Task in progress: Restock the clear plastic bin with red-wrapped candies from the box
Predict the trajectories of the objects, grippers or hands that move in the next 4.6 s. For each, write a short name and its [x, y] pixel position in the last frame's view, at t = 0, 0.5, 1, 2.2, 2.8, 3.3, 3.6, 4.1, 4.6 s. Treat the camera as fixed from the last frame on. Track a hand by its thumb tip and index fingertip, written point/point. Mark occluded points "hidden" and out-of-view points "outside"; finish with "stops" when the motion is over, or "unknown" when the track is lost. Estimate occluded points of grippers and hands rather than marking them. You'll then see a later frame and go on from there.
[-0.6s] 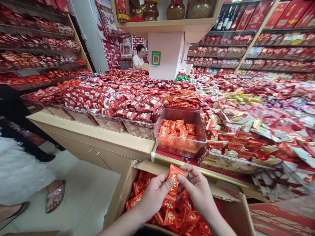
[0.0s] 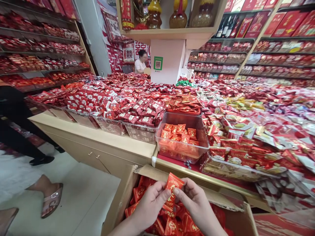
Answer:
red-wrapped candy: [174, 185] [168, 129] [167, 129] hidden hidden hidden hidden hidden hidden
red-wrapped candy: [169, 203] [147, 153] [149, 158] [151, 157] [178, 126] [171, 130] hidden hidden hidden
left hand: [172, 191]/[178, 187] [146, 154]/[147, 152] [148, 161]/[150, 156] [148, 160]/[150, 156] [151, 152]/[152, 147] [152, 159]/[154, 155] [152, 160]/[156, 157] [152, 161]/[156, 160] [153, 162]/[157, 160]
right hand: [174, 189]/[174, 191] [174, 132]/[174, 134] [168, 141]/[172, 138] [192, 133]/[190, 133] [179, 122]/[178, 123] [176, 136]/[174, 134] [166, 137]/[166, 132] [164, 134]/[164, 132] unknown

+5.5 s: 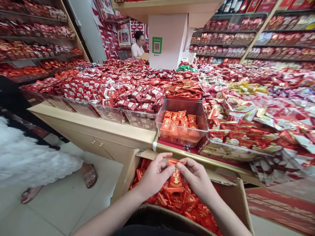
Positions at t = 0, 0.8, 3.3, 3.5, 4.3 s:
red-wrapped candy: [175, 173] [172, 167] hidden hidden hidden
left hand: [177, 170]/[174, 158] [177, 177]/[175, 161] [150, 149]/[153, 150] stops
right hand: [177, 165]/[178, 169] [174, 167]/[175, 163] unknown

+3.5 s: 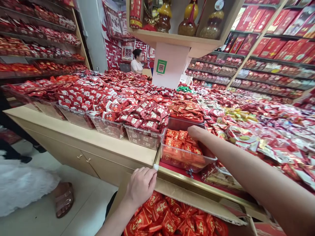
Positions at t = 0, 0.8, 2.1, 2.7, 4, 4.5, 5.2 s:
red-wrapped candy: hidden hidden [179, 217] [184, 190] [181, 196] [201, 141] [177, 138]
left hand: [154, 174]/[156, 174] [154, 174]/[156, 175] [160, 179]/[163, 177] [189, 200]/[186, 184] [180, 199]/[185, 195] [152, 168]/[153, 163] [149, 173]/[153, 171]
right hand: [187, 135]/[186, 135] [184, 137]/[180, 134] [180, 220]/[174, 202] [193, 186]/[190, 179] [185, 193]/[183, 187] [205, 141]/[204, 134] [181, 141]/[177, 136]

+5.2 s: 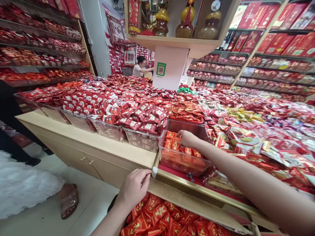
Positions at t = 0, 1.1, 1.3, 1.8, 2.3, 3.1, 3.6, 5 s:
red-wrapped candy: [177, 141] [179, 137] [185, 129] [196, 126] [190, 139] [193, 137] [197, 135] [199, 143]
left hand: [148, 176]/[152, 174] [148, 176]/[152, 174] [148, 175]/[152, 174] [149, 175]/[152, 173] [149, 175]/[152, 173] [148, 176]/[152, 174] [148, 175]/[151, 173] [164, 227]/[173, 229]
right hand: [181, 144]/[177, 138] [182, 133]/[179, 133] [188, 123]/[186, 124] [199, 119]/[195, 119] [190, 132]/[186, 132] [194, 130]/[190, 130] [198, 130]/[193, 129] unknown

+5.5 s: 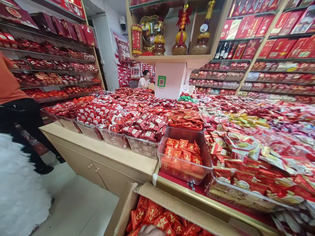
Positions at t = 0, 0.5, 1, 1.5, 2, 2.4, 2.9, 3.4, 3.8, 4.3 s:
red-wrapped candy: hidden hidden [187, 214] [182, 198] [179, 147] [178, 148] hidden hidden hidden hidden
red-wrapped candy: hidden outside [166, 217] [153, 213] [140, 223] [149, 217] [158, 191] [179, 151] [176, 139] hidden

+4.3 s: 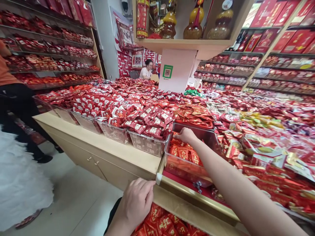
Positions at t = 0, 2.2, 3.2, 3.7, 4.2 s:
red-wrapped candy: hidden [186, 222] [180, 202] [193, 128] [184, 139]
left hand: [151, 188]/[157, 184] [186, 224]/[186, 214] [186, 202]/[185, 198] [162, 174]/[163, 170] [159, 182]/[164, 183]
right hand: [173, 136]/[180, 135] [191, 230]/[185, 218] [191, 208]/[186, 214] [193, 137]/[197, 138] [184, 141]/[185, 140]

